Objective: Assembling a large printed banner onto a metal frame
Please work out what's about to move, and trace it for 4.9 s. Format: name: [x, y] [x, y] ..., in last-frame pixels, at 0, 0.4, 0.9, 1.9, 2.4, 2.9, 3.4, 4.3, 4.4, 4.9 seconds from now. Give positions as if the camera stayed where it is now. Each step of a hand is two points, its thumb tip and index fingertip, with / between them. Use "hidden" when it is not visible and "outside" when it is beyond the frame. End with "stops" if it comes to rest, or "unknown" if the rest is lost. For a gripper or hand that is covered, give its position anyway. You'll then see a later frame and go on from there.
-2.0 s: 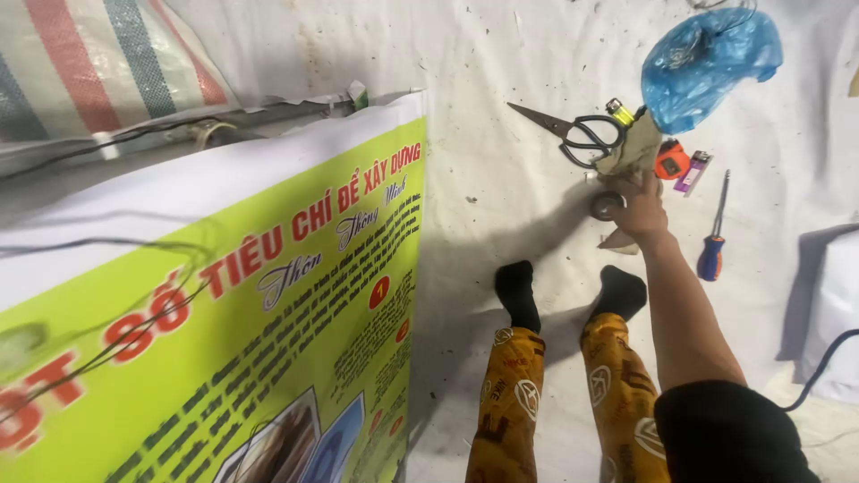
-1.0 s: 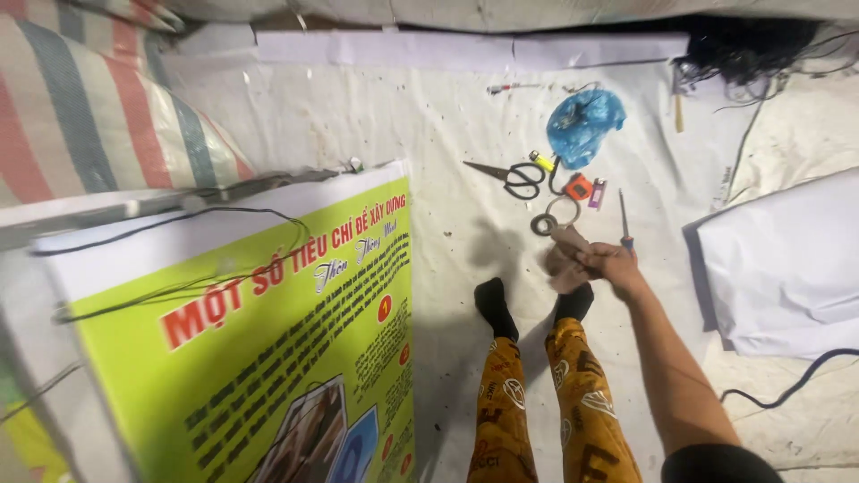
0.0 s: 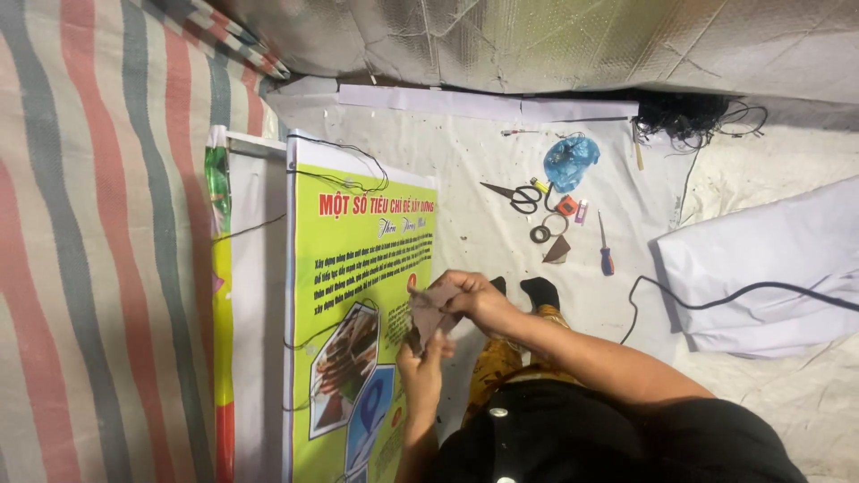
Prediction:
brown cloth rag: [432, 313] [492, 292] [502, 343] [332, 308] [300, 321] [302, 207] [293, 326] [294, 294] [295, 301] [258, 248]
left hand: [438, 334]/[432, 325] [445, 355]/[455, 344] [486, 339]/[492, 342] [322, 363]/[287, 347] [314, 334]/[306, 319] [296, 341]/[289, 327] [303, 338]/[296, 328] [294, 342]/[288, 327] [294, 341]/[287, 327] [238, 349]/[203, 342]
right hand: [448, 308]/[437, 299] [503, 273]/[516, 273] [506, 370]/[475, 328] [319, 306]/[312, 286] [307, 315]/[295, 311] [305, 207]/[297, 202] [300, 316]/[282, 317] [300, 286]/[288, 281] [299, 297]/[286, 292] [266, 242]/[257, 234]

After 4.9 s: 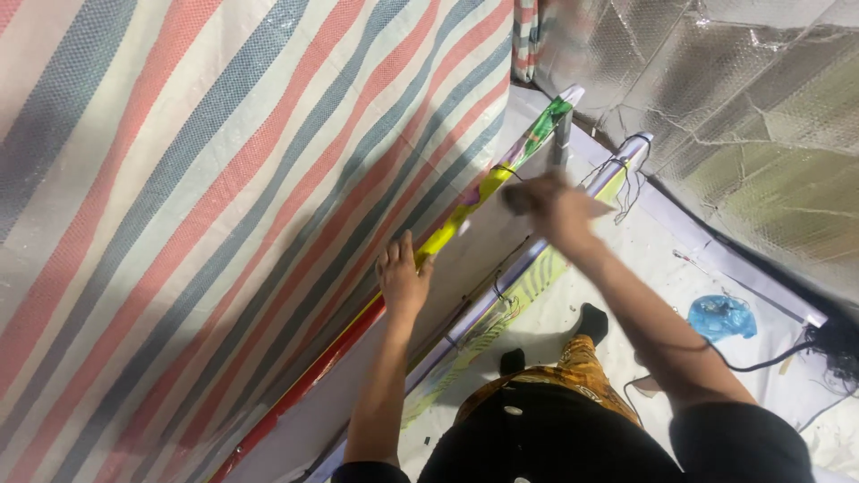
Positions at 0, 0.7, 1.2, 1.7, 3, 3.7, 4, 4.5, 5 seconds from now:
brown cloth rag: [521, 199] [450, 213] [492, 162] [542, 125] [389, 297] [411, 251] [341, 342] [420, 245] [475, 262]
left hand: [430, 260]/[409, 234] [428, 262]/[417, 260] [432, 262]/[418, 258] [437, 260]/[422, 252] [348, 344]/[336, 337] [346, 354]/[326, 335] [332, 372]/[314, 346] [318, 382]/[304, 370] [312, 377]/[300, 370]
right hand: [533, 199]/[532, 188] [450, 221]/[451, 222] [497, 161]/[493, 155] [543, 112]/[549, 112] [344, 322]/[357, 314] [417, 258]/[418, 256] [344, 349]/[345, 338] [433, 250]/[427, 247] [484, 264]/[478, 247]

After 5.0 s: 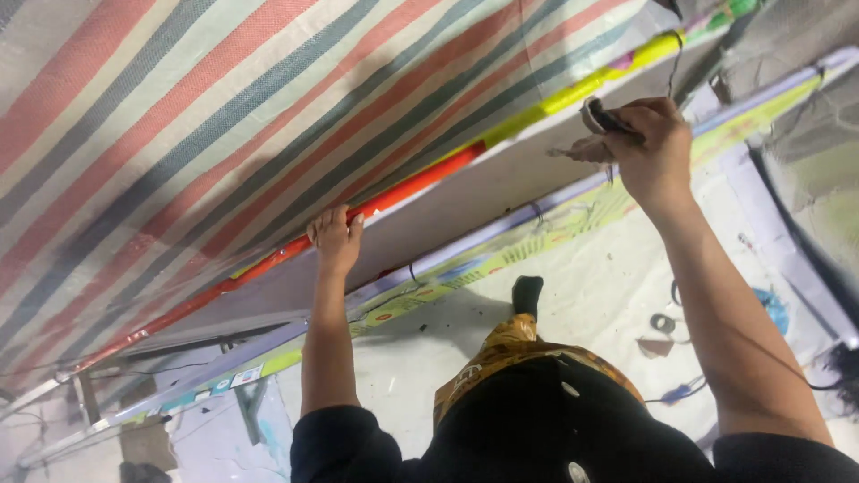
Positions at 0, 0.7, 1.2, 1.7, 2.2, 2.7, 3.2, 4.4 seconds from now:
brown cloth rag: [600, 131] [585, 250] [393, 193] [350, 221] [388, 194] [412, 178] [288, 247] [385, 273]
left hand: [361, 217]/[347, 209] [358, 221]/[345, 198] [262, 259]/[252, 243] [264, 272]/[254, 263] [257, 276]/[247, 268] [229, 281]/[216, 262] [203, 307]/[189, 295] [254, 339]/[242, 317]
right hand: [610, 137]/[614, 114] [585, 240]/[589, 229] [398, 192]/[395, 173] [341, 202]/[349, 210] [388, 199]/[387, 197] [416, 180]/[421, 181] [278, 261]/[288, 257] [384, 274]/[392, 261]

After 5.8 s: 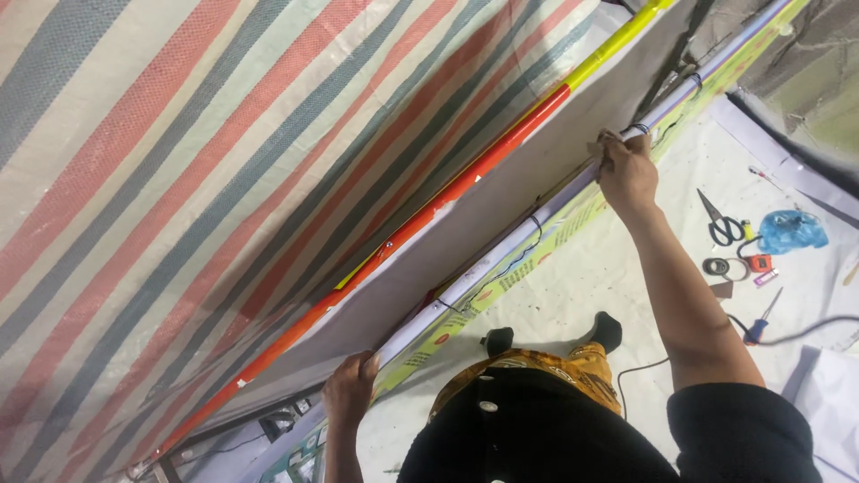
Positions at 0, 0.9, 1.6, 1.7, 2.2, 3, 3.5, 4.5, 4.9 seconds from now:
brown cloth rag: [600, 152] [578, 179] [421, 320] [418, 322] [411, 330] [284, 442] [393, 343] [324, 309] [318, 288]
left hand: [374, 357]/[378, 357] [274, 428]/[271, 424] [274, 430]/[281, 439] [272, 432]/[279, 438] [272, 428]/[283, 444] outside/[199, 471] outside/[229, 482] outside outside
right hand: [610, 162]/[602, 141] [568, 182]/[552, 175] [430, 319]/[424, 309] [429, 319]/[423, 309] [411, 330]/[407, 314] [299, 442]/[294, 438] [397, 346]/[394, 330] [320, 305]/[326, 304] [321, 309]/[323, 303]

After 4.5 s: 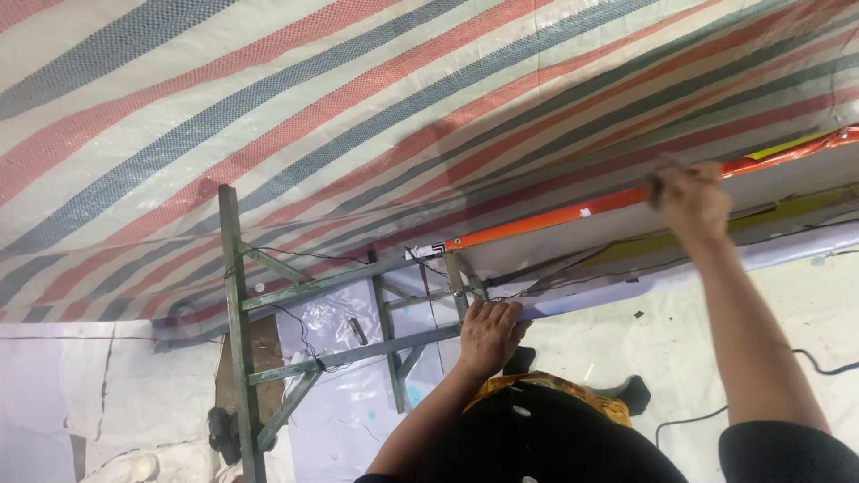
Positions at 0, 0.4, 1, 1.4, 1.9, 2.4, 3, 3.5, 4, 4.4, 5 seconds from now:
brown cloth rag: [658, 185] [652, 161] [467, 234] [557, 218] [713, 169] [627, 207] [425, 292] [394, 258] [335, 275] [278, 286] [245, 277]
left hand: [526, 324]/[520, 310] [525, 323]/[517, 310] [521, 320]/[515, 311] [520, 320]/[513, 311] [524, 319]/[512, 313] [527, 325]/[515, 298] [434, 299]/[420, 279] [397, 267]/[390, 249] [341, 282]/[337, 274] [280, 293]/[283, 289] [252, 282]/[248, 280]
right hand: [660, 179]/[664, 181] [639, 186]/[642, 181] [473, 250]/[471, 236] [585, 217]/[585, 219] [690, 166]/[701, 154] [646, 212]/[639, 197] [542, 300]/[538, 277] [556, 299]/[561, 292] [557, 298]/[563, 293] [558, 298]/[564, 294] [559, 298]/[569, 299]

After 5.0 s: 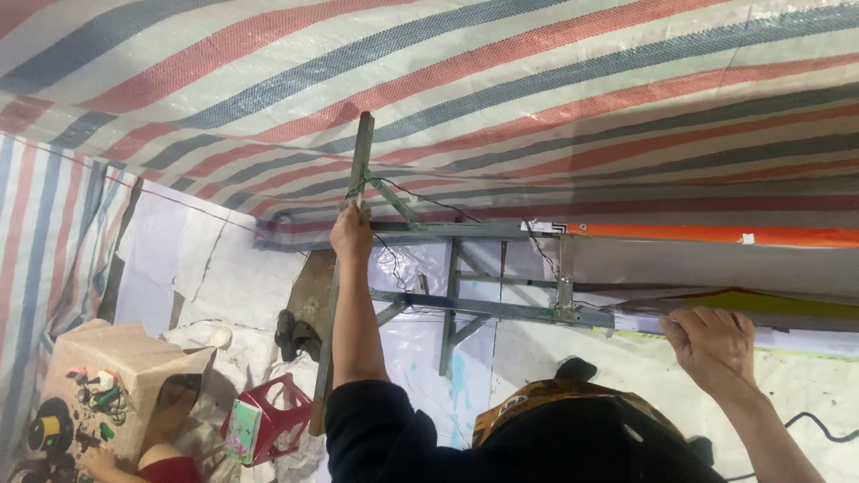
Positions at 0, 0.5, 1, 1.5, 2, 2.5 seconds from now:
brown cloth rag: [357, 204] [419, 221] [577, 320] [468, 302] [470, 304] [615, 326]
left hand: [362, 211]/[358, 208] [420, 222]/[422, 219] [562, 344]/[586, 319] [469, 319]/[476, 304] [470, 327]/[477, 303] [603, 356]/[620, 332]

